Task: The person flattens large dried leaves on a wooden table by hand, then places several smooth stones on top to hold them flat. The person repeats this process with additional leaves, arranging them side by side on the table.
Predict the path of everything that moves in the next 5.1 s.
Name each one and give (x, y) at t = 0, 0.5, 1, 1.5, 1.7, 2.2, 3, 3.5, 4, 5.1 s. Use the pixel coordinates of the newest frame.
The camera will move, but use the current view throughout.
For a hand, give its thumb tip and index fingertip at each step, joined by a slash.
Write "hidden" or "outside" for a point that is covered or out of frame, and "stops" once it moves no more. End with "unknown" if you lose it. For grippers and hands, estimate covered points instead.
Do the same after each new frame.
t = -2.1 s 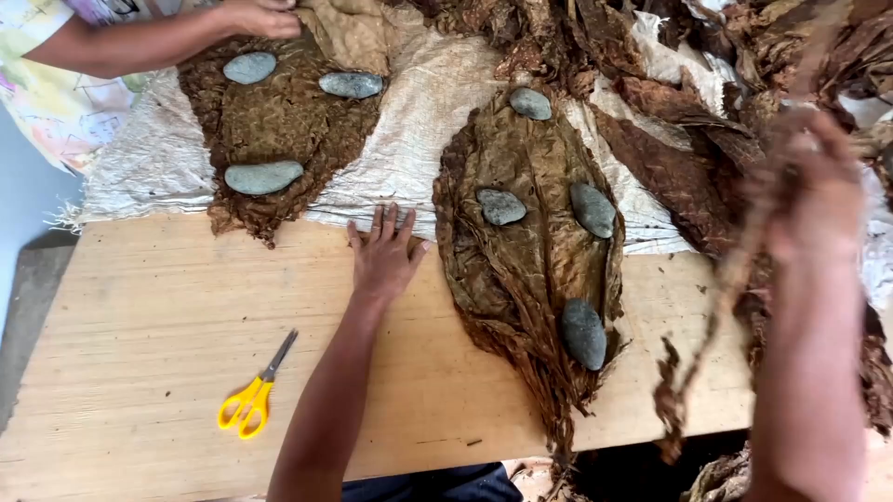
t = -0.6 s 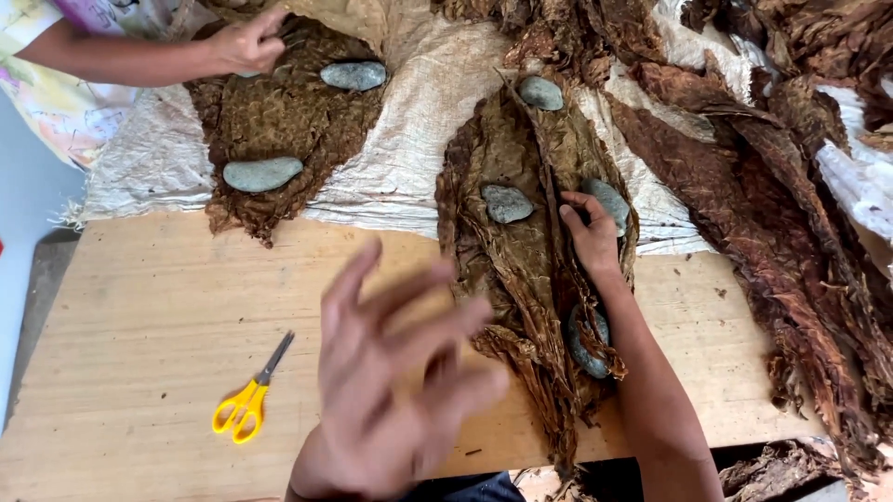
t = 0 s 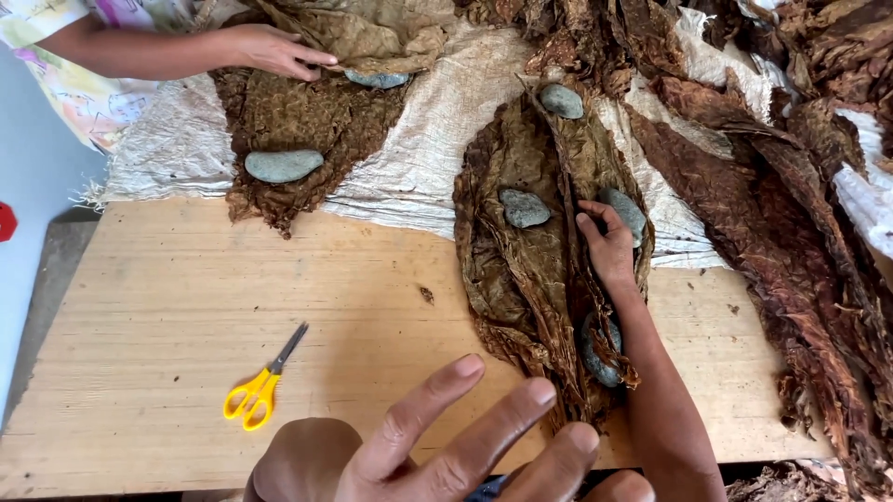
dark brown dried tobacco leaf: (572, 230) (569, 223) (567, 219) (558, 246) (529, 254) (541, 248) (492, 250) (473, 303) (472, 276) (518, 310)
left hand: (628, 483)/(612, 442) outside/(621, 450) (605, 342)/(639, 322) (542, 232)/(548, 234) (549, 241)/(534, 230) (522, 241)/(520, 234) (489, 206)/(490, 212) (439, 243)/(445, 240) (427, 242)/(417, 241) (406, 272)/(439, 264)
right hand: (581, 217)/(579, 205) (578, 215)/(577, 202) (576, 225)/(583, 219) (552, 234)/(560, 230) (530, 246)/(530, 243) (583, 234)/(579, 232) (479, 297)/(480, 287) (461, 259)/(466, 258) (500, 236)/(498, 243) (569, 272)/(571, 279)

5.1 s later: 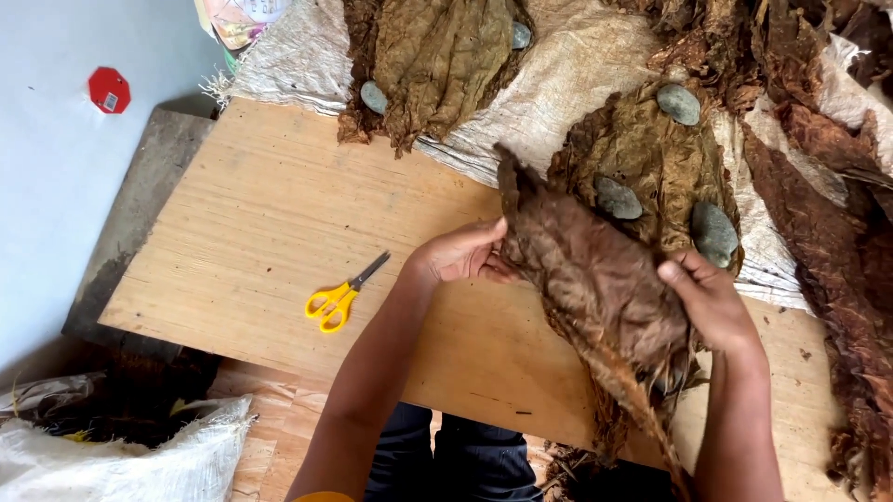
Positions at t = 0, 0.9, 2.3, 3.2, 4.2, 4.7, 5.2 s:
dark brown dried tobacco leaf: (600, 293) (596, 306) (566, 317) (568, 311) (553, 309) (543, 302) (539, 301)
left hand: (508, 227)/(532, 229) (559, 247)/(544, 243) (530, 207)/(520, 217) (496, 194)/(504, 197) (492, 185)/(489, 189) (443, 167)/(439, 170) (462, 179)/(465, 177)
right hand: (662, 270)/(658, 278) (587, 244)/(592, 236) (539, 209)/(539, 219) (521, 215)/(534, 177) (506, 191)/(515, 190) (524, 202)/(528, 206) (520, 204)/(522, 207)

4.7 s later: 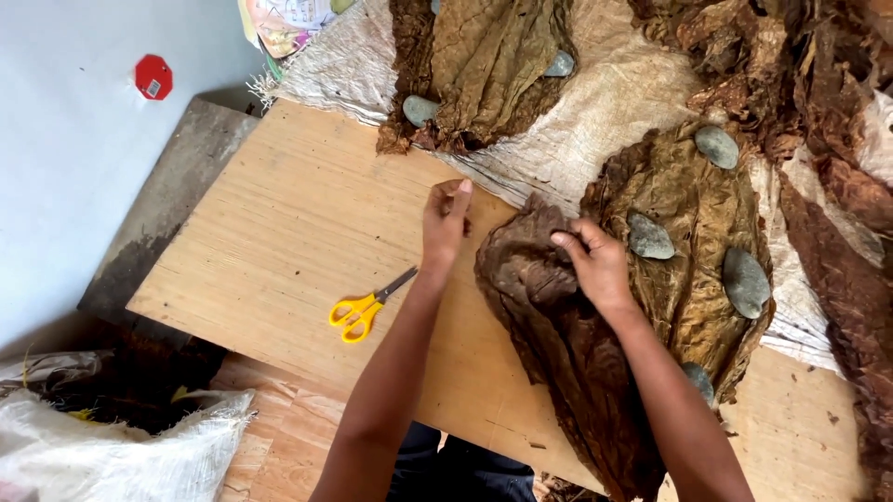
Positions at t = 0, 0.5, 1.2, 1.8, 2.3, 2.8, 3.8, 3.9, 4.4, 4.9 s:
dark brown dried tobacco leaf: (565, 335) (560, 333) (589, 306) (616, 306) (627, 315) (639, 290) (626, 300) (620, 314) (600, 334) (608, 372)
left hand: (478, 188)/(472, 190) (495, 202)/(497, 200) (535, 249)/(530, 236) (579, 292)/(557, 272) (549, 271)/(543, 261) (548, 254)/(545, 254) (580, 333)/(586, 322) (580, 337)/(588, 328) (588, 379)/(596, 376) (564, 428)/(574, 426)
right hand: (555, 232)/(559, 236) (550, 233)/(552, 236) (628, 195)/(633, 187) (642, 264)/(651, 260) (700, 280)/(711, 285) (726, 329)/(740, 328) (680, 319)/(720, 272) (673, 323)/(703, 274) (710, 322)/(677, 276) (720, 326)/(649, 287)

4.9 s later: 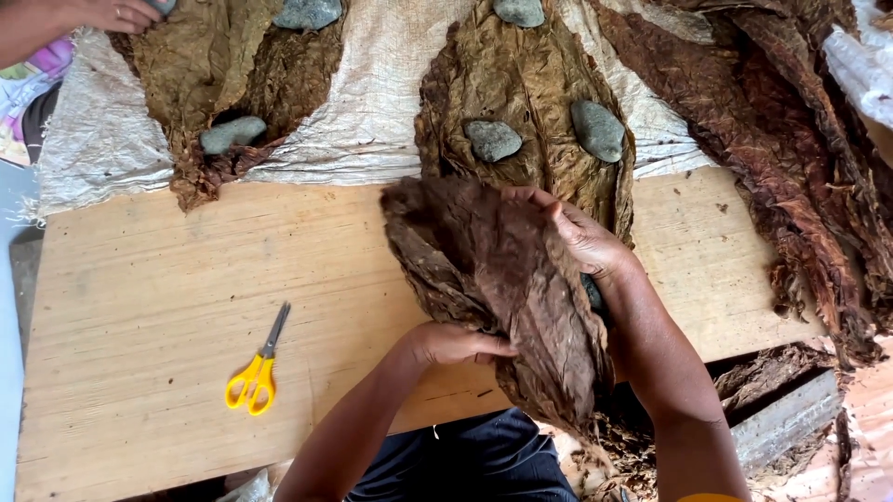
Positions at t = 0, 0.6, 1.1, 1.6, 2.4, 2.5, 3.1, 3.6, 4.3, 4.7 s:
dark brown dried tobacco leaf: (509, 286) (437, 231) (466, 207) (474, 204) (468, 191) (477, 192) (483, 192) (479, 190) (396, 249) (542, 96)
left hand: (506, 353)/(521, 341) (443, 266)/(441, 261) (422, 220)/(416, 216) (390, 212)/(384, 217) (501, 263)/(473, 254) (494, 262)/(476, 255) (457, 242)/(435, 233) (423, 224)/(417, 229) (374, 263)/(383, 253) (661, 168)/(645, 149)
right hand: (555, 200)/(499, 191) (527, 275)/(487, 220) (548, 179)/(546, 190) (561, 161)/(563, 174) (546, 170)/(547, 185) (562, 159)/(563, 174) (566, 159)/(567, 167) (563, 159)/(564, 168) (582, 328)/(563, 294) (573, 314)/(554, 261)

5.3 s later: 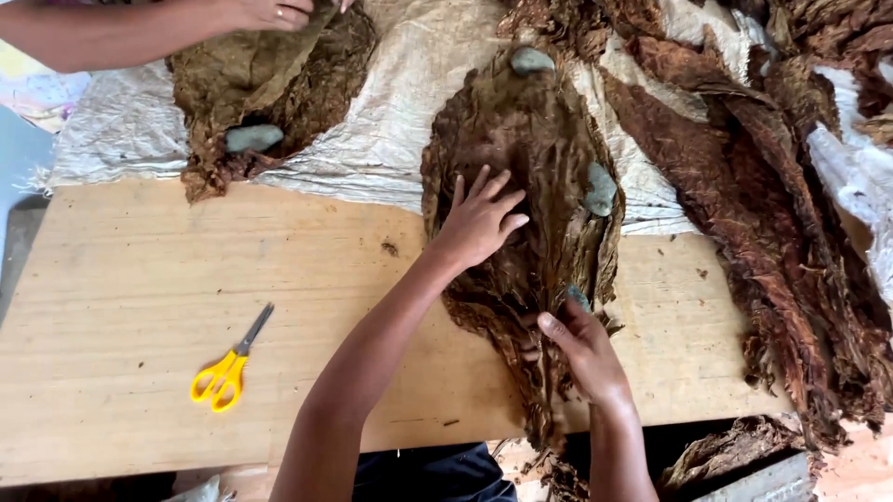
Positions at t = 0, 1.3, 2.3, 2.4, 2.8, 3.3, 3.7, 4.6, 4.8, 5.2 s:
smooth oval gray stone: (578, 300) (578, 300) (578, 300) (578, 300) (574, 312) (587, 279) (572, 252) (582, 255) (585, 253) (572, 259)
left hand: (527, 214)/(522, 192) (493, 204)/(496, 168) (552, 269)/(555, 231) (546, 270)/(554, 234) (545, 272)/(555, 237) stops
right hand: (549, 315)/(544, 307) (564, 232)/(585, 218) (560, 277)/(591, 226) (570, 285)/(596, 228) (557, 342)/(589, 258) (580, 298)/(618, 240) (558, 276)/(592, 220) (566, 285)/(597, 235) (569, 283)/(598, 238) (556, 220)/(573, 184)

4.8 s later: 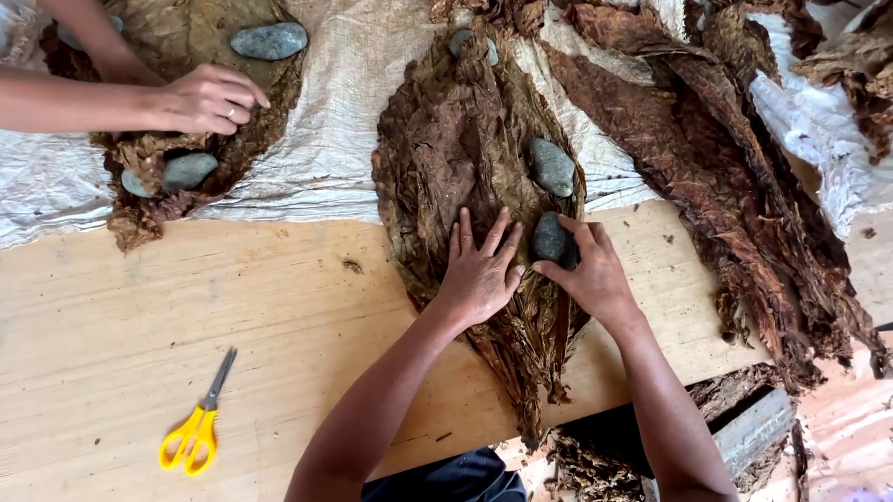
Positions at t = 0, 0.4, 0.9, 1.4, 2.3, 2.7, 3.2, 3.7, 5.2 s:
dark brown dried tobacco leaf: (474, 192) (470, 194) (467, 200) (464, 212) (464, 214) (461, 202) (462, 192) (464, 181) (500, 179)
speckled angular gray stone: hidden hidden hidden (441, 176) (446, 126) (446, 236) stops
left hand: (518, 269)/(518, 228) (517, 269)/(518, 231) (531, 269)/(521, 232) (470, 244)/(459, 212) (444, 259)/(449, 228) (420, 284)/(415, 247) (419, 179)/(403, 168) (411, 172)/(400, 158) (498, 128)/(486, 101)
right hand: (540, 271)/(562, 220) (517, 210)/(529, 169) (471, 187)/(476, 149) (431, 167)/(422, 154) (428, 186)/(448, 127) (447, 273)/(437, 215) (447, 146)/(447, 120) (430, 178)/(448, 118) (527, 90)/(543, 92)

